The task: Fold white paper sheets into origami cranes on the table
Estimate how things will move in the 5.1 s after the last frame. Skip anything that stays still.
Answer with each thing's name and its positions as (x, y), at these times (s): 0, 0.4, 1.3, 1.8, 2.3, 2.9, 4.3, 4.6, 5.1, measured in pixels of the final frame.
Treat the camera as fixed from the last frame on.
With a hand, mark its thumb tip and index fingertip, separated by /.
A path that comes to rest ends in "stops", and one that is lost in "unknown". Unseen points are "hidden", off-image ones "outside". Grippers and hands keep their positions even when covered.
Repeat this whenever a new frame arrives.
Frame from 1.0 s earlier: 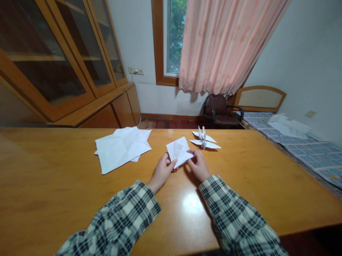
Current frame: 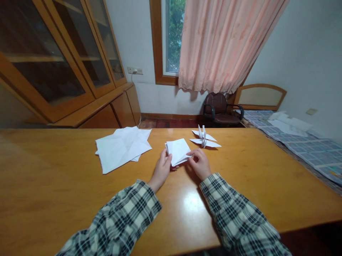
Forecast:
partly folded white origami paper: (178, 151) (178, 152) (179, 153) (182, 154) (179, 160) (179, 165) stops
left hand: (173, 155)/(171, 148) (173, 155)/(172, 149) (177, 158)/(174, 151) (179, 161)/(176, 155) (168, 161)/(173, 152) (167, 164)/(175, 159) (170, 159)/(171, 155) (171, 158)/(172, 154) (171, 161)/(174, 155)
right hand: (190, 157)/(187, 155) (190, 158)/(185, 153) (193, 154)/(189, 149) (196, 152)/(191, 147) (193, 157)/(186, 152) (190, 161)/(183, 157) (190, 160)/(189, 158) (185, 158)/(186, 158) (186, 156)/(186, 157)

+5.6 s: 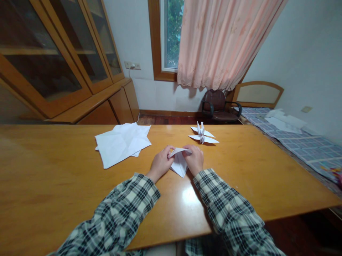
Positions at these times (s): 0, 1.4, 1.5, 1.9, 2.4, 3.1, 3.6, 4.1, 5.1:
left hand: (172, 156)/(175, 150) (168, 147)/(172, 147) (170, 148)/(172, 147) (172, 150)/(173, 145) (176, 153)/(175, 144) (174, 152)/(174, 148) stops
right hand: (184, 151)/(183, 149) (185, 157)/(183, 149) (186, 157)/(184, 149) (185, 158)/(183, 149) (183, 159)/(181, 151) (183, 159)/(180, 151) (190, 148)/(185, 146) (184, 152)/(181, 151) (180, 155)/(177, 150)

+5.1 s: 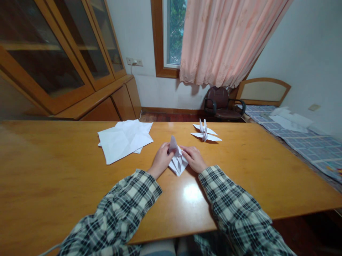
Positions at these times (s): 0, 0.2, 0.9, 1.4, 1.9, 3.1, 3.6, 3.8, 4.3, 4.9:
partly folded white origami paper: (177, 157) (177, 158) (182, 160) (183, 162) (183, 163) (183, 159) (181, 158) (180, 159) (179, 160) (179, 162)
left hand: (174, 150)/(175, 146) (174, 150)/(175, 146) (178, 153)/(179, 148) (179, 156)/(179, 152) (182, 157)/(182, 151) (178, 153)/(180, 147) (174, 150)/(176, 146) (173, 151)/(176, 148) (176, 151)/(176, 150) (177, 153)/(178, 152)
right hand: (182, 152)/(179, 147) (182, 152)/(179, 147) (187, 150)/(183, 145) (188, 150)/(185, 142) (190, 148)/(188, 146) (201, 142)/(196, 140) (193, 146)/(189, 144) (189, 148)/(186, 151) (183, 154)/(180, 153) (181, 157)/(178, 151)

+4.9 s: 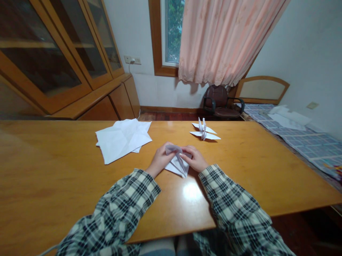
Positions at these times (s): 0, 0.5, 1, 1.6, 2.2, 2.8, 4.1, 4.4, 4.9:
right hand: (180, 156)/(177, 150) (179, 157)/(179, 150) (180, 157)/(181, 152) (181, 157)/(182, 151) (183, 153)/(181, 152) (183, 154)/(181, 151) (186, 152)/(182, 150) stops

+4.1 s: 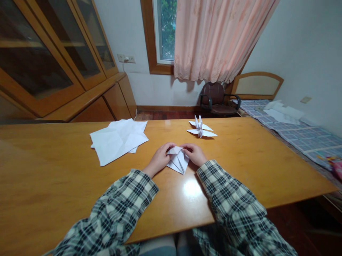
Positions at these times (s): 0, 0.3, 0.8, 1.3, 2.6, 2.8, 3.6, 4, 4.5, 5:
left hand: (172, 154)/(176, 147) (170, 153)/(176, 146) (171, 151)/(174, 147) (171, 154)/(177, 151) (167, 151)/(169, 143) (167, 151)/(170, 147) (171, 153)/(173, 146) (174, 154)/(175, 146) (180, 159)/(176, 146) (181, 162)/(176, 146)

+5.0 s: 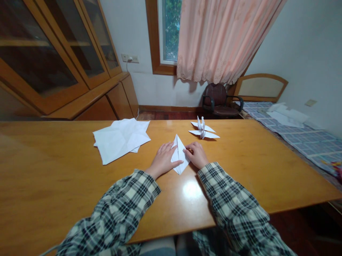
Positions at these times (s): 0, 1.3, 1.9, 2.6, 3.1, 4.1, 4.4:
partly folded white origami paper: (179, 155) (181, 148) (176, 146) (182, 153) (183, 155) (180, 149) (177, 146)
left hand: (182, 163)/(178, 146) (187, 163)/(182, 142) (174, 147)/(175, 143) (181, 155)/(183, 150) (182, 157)/(184, 151) (177, 151)/(179, 146) (177, 148)/(178, 144)
right hand: (185, 150)/(185, 149) (192, 141)/(185, 144) (189, 143)/(191, 142) (189, 143)/(185, 141) (196, 139)/(192, 137) (195, 138)/(194, 134) (186, 146)/(186, 148)

